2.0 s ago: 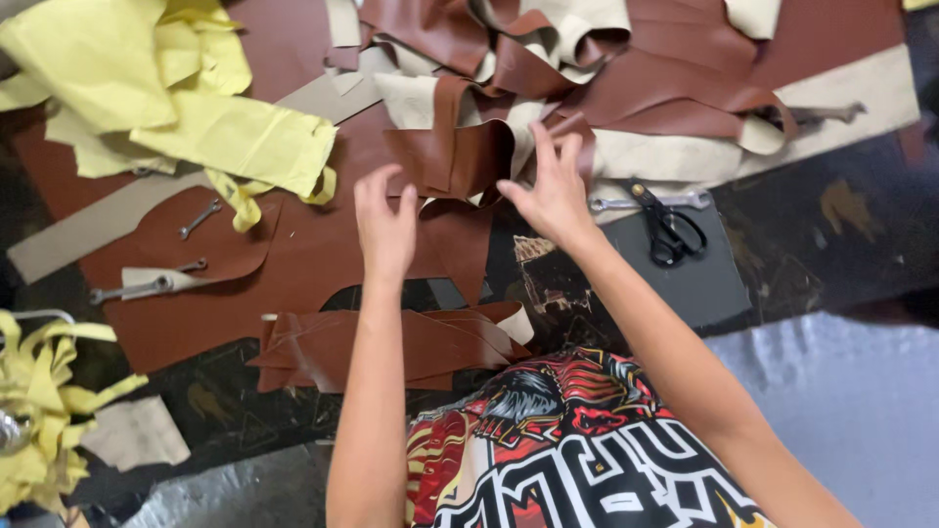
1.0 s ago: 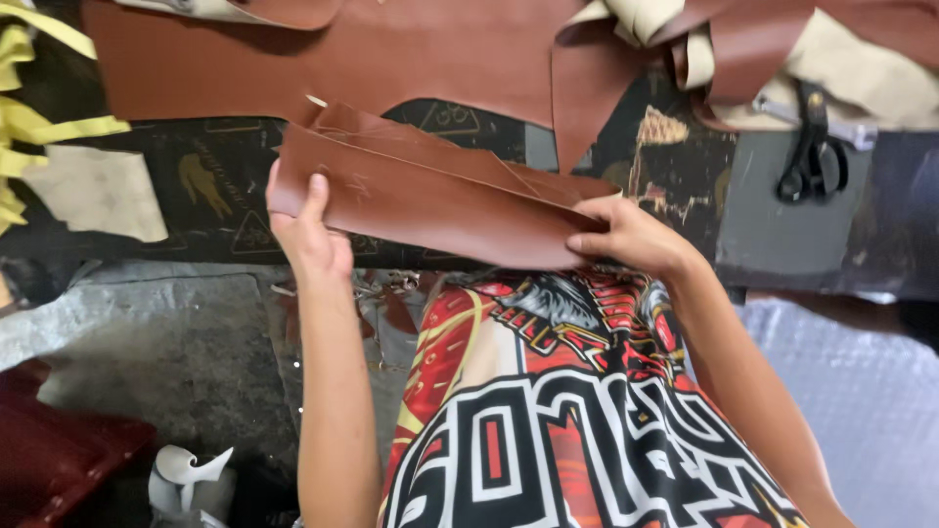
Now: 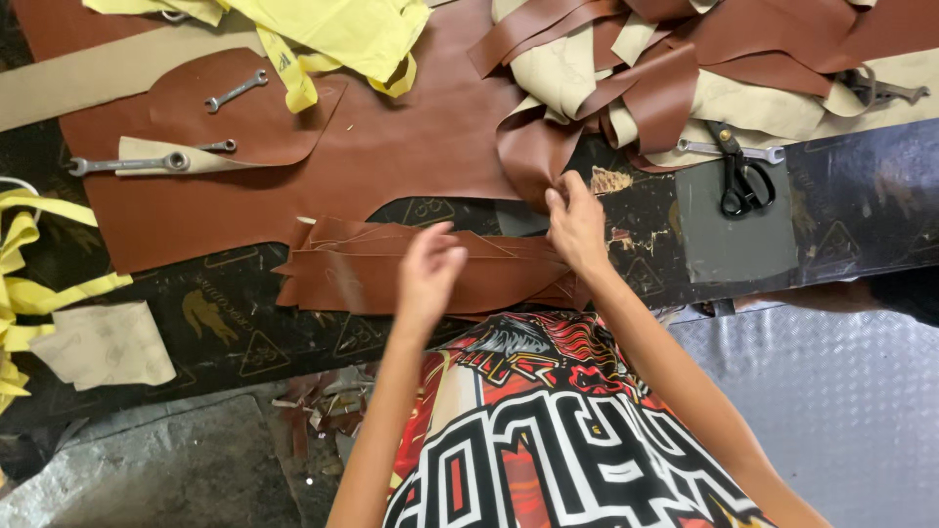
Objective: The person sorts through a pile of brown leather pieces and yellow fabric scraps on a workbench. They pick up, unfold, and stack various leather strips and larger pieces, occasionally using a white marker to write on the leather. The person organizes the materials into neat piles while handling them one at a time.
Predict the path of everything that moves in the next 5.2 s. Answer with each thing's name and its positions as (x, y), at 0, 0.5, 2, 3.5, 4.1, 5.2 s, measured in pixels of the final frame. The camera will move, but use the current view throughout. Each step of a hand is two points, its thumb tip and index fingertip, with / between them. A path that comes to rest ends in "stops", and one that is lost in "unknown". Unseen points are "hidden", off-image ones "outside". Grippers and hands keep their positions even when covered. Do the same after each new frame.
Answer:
pointed brown leather panel: (536, 139) (475, 261) (362, 308) hidden hidden hidden
brown leather strip: hidden hidden hidden (602, 131) (589, 133) (449, 277)
left hand: (459, 251)/(446, 224) (456, 204)/(421, 168) (470, 275)/(474, 248) (276, 280)/(241, 260) (508, 269)/(491, 221) (280, 278)/(281, 266)
right hand: (553, 197)/(558, 194) (540, 335)/(524, 336) (443, 257)/(429, 226) (605, 239)/(632, 218) (554, 220)/(544, 177) (640, 290)/(630, 250)

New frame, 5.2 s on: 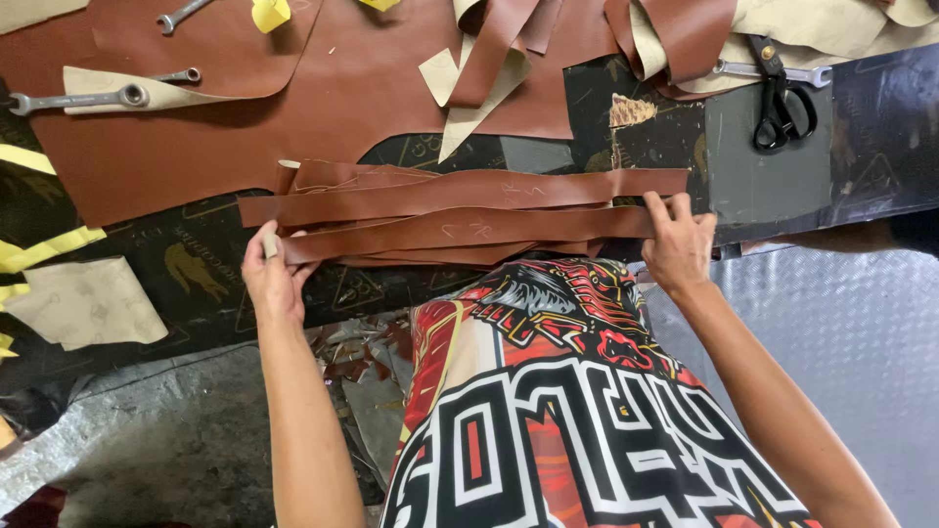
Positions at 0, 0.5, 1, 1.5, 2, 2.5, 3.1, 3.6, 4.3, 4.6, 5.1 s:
long brown leather strip: (491, 51) (491, 51) (568, 15) (588, 72) (385, 228) (584, 209) (584, 209) (584, 209) hidden hidden hidden
tapered brown leather panel: (469, 117) (469, 117) (469, 117) (469, 117) (469, 117) (469, 117) (460, 178) (416, 188) (487, 211) (488, 223) (492, 240)
left hand: (273, 237)/(273, 224) (330, 201)/(318, 180) (533, 188)/(540, 137) (499, 163)/(478, 119) (190, 215)/(161, 192) (284, 247)/(252, 228) (466, 165)/(467, 139) (340, 169)/(421, 136) (375, 221)/(342, 196) (394, 235)/(359, 205) (389, 235)/(372, 211)
right hand: (657, 239)/(648, 196) (645, 182)/(645, 131) (559, 163)/(538, 165) (523, 281)/(498, 271) (643, 235)/(637, 237) (540, 120)/(564, 81) (497, 298)/(486, 280) (508, 272)/(495, 253) (598, 208)/(600, 192) (606, 181)/(619, 160) (527, 50)/outside

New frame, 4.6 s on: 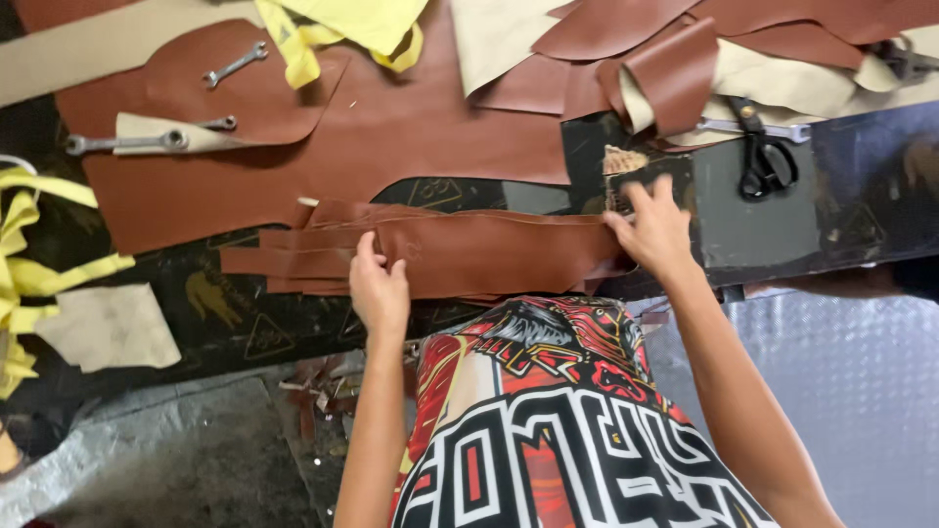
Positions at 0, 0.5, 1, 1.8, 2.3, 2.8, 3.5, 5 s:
tapered brown leather panel: (506, 51) (506, 51) (461, 182) (482, 258) (464, 229) (485, 248) (485, 248) hidden
beige-backed brown leather panel: (668, 81) (668, 81) (668, 81) (668, 81) (668, 81) (668, 81) (683, 110) (463, 235)
left hand: (402, 262)/(371, 233) (398, 263)/(383, 239) (450, 255)/(374, 194) (327, 249)/(328, 242) (344, 243)/(330, 223) (299, 242)/(290, 231) (446, 250)/(449, 234) (322, 250)/(300, 233)
right hand: (607, 220)/(620, 200) (535, 97)/(518, 45) (418, 223)/(419, 201) (613, 253)/(616, 249) (613, 212)/(611, 206) (665, 170)/(667, 160) (603, 185)/(596, 166) (631, 254)/(624, 239)

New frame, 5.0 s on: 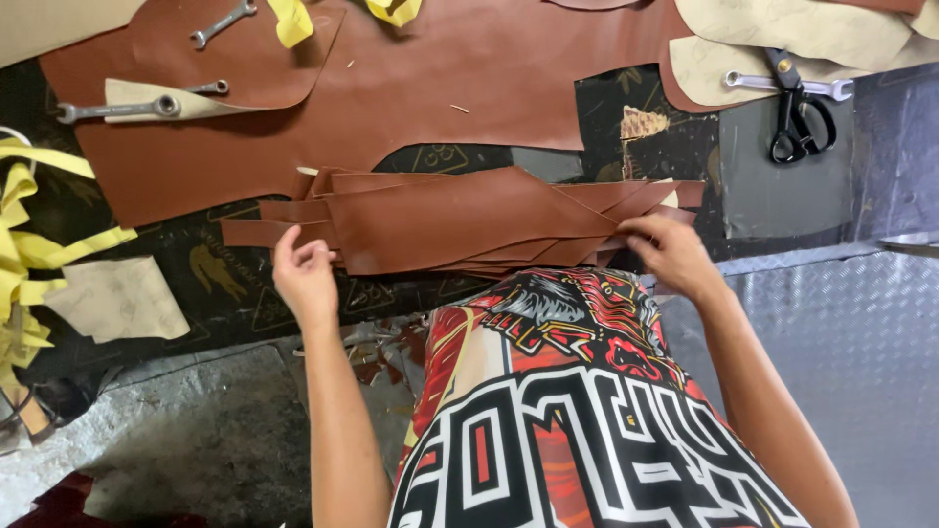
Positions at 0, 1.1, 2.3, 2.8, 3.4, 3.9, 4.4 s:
beige-backed brown leather panel: (462, 220) (448, 237) (450, 227) (402, 23) (478, 87) (441, 145) (435, 137)
long rounded brown leather piece: outside outside outside outside outside outside (581, 5)
left hand: (322, 240)/(299, 224) (353, 251)/(336, 243) (339, 231)/(328, 234) (370, 129)/(367, 139) (525, 214)/(523, 195) (473, 220)/(465, 170) (464, 220)/(454, 168)
right hand: (634, 234)/(627, 220) (595, 298)/(578, 288) (607, 199)/(604, 199) (685, 54)/(693, 46) (668, 170)/(667, 158) outside (588, 62)/(587, 19)

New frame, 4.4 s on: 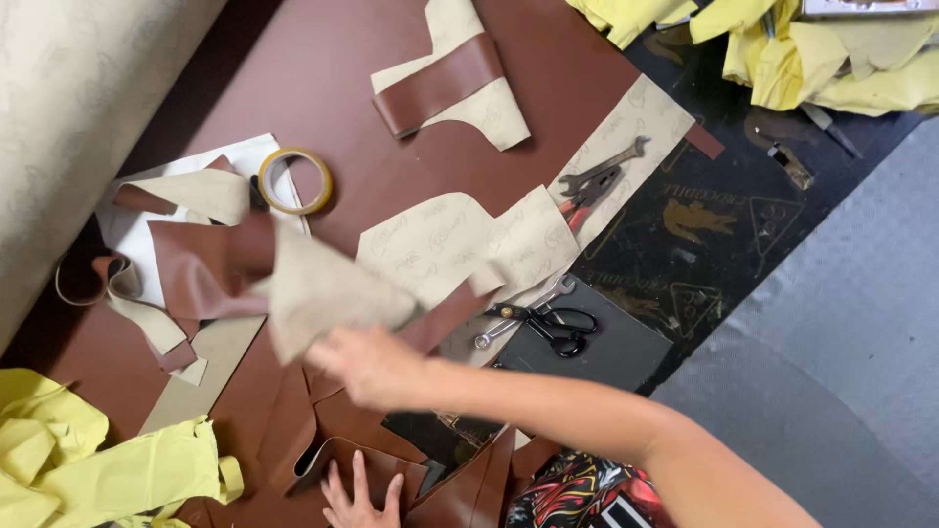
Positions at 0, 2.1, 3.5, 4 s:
beige-backed brown leather panel: (323, 455) (304, 441) (280, 445) (288, 448)
long rounded brown leather piece: (337, 301) (301, 359) stops
wide brown leather piece: (213, 267) (267, 237) hidden hidden
white marker: hidden (425, 283) (320, 502) (325, 479)
left hand: (401, 478)/(359, 452) (388, 466)/(345, 443) (369, 469)/(300, 441) (375, 467)/(305, 439)
right hand: (346, 373)/(319, 359) (369, 179)/(363, 160) (350, 475)/(341, 469) (365, 453)/(350, 454)

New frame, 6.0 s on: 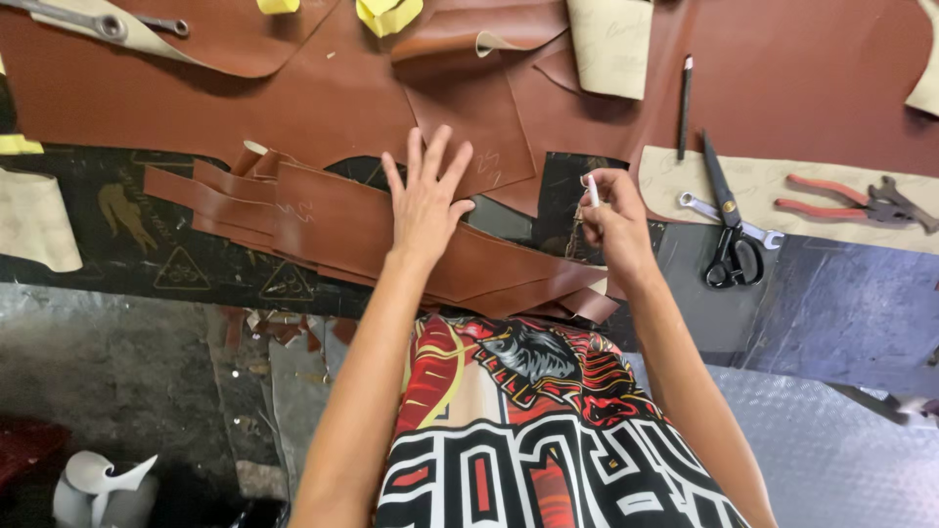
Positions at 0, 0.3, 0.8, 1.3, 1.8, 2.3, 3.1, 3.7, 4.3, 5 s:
beige-backed brown leather panel: (467, 88) (467, 85) (416, 210) (439, 256) (512, 253) (567, 273) stops
long rounded brown leather piece: (609, 47) (609, 47) (609, 47) (609, 47) (609, 47) (609, 47) (619, 265) (526, 191) (538, 118) (522, 169)
white marker: (593, 191) (598, 200) (563, 215) (579, 253) (643, 237) (709, 79) (726, 196) (692, 201) (721, 143) (752, 35)
left hand: (466, 208)/(465, 152) (453, 175)/(457, 162) (333, 232)/(329, 219) (343, 254)/(317, 234) (350, 244)/(332, 229) (419, 231)/(411, 203) (531, 286)/(558, 209) (368, 170)/(363, 161) (359, 101)/(327, 74) (461, 208)/(466, 188)
right hand: (588, 213)/(590, 182) (586, 212)/(586, 191) (535, 226)/(538, 211) (569, 264)/(572, 249) (633, 238)/(635, 230) (677, 96)/(682, 49) (657, 206)/(662, 197) (664, 218)/(653, 208) (692, 145)/(697, 133) (728, 49)/outside

